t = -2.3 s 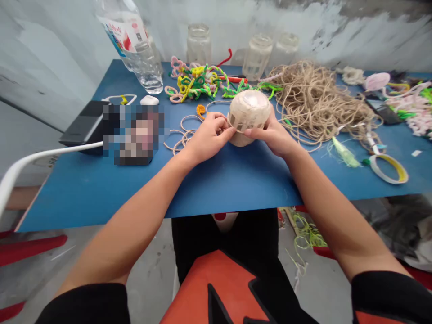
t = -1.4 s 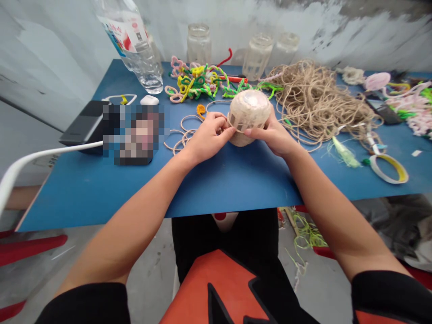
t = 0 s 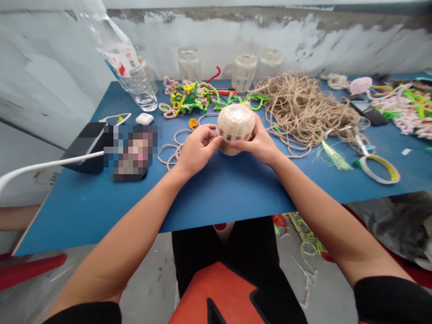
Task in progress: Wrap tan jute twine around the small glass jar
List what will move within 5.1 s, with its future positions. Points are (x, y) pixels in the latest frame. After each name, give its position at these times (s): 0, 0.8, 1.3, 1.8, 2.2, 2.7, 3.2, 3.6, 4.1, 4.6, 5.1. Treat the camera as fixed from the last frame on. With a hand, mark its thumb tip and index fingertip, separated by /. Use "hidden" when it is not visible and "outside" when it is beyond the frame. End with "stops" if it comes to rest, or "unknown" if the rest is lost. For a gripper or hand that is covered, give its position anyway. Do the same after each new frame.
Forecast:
tan jute twine strand: (175, 149) (174, 147) (173, 143) (171, 142) (171, 143) (169, 143) (169, 143) (168, 145) stops
left hand: (222, 138)/(216, 143) (222, 137)/(215, 145) (220, 137)/(215, 146) (217, 133)/(208, 144) (218, 132)/(209, 143) (216, 130)/(207, 141) (218, 131)/(208, 142) (219, 132)/(209, 143) (217, 133)/(208, 143) (219, 135)/(210, 145) (220, 137)/(213, 141)

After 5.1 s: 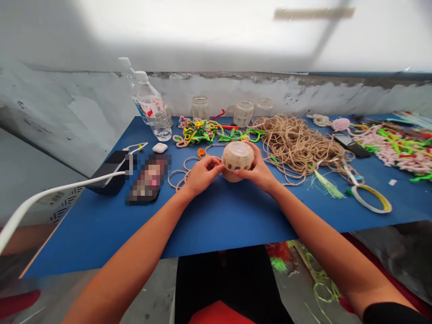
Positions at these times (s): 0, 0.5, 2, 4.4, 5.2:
right hand: (233, 174)/(243, 143) (233, 174)/(244, 148) (233, 172)/(243, 147) (290, 231)/(281, 242) (232, 164)/(249, 141)

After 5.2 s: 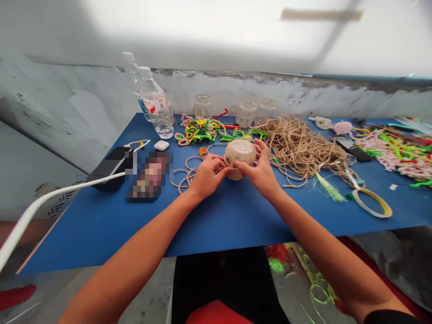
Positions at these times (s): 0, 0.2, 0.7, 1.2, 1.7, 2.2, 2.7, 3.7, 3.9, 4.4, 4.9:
right hand: (235, 164)/(252, 142) (234, 166)/(250, 144) (231, 173)/(247, 146) (229, 171)/(246, 144) (230, 171)/(246, 145) (230, 171)/(246, 143) (230, 171)/(245, 145) (231, 172)/(245, 144) (232, 171)/(245, 145) (233, 171)/(243, 145) (233, 174)/(247, 145)

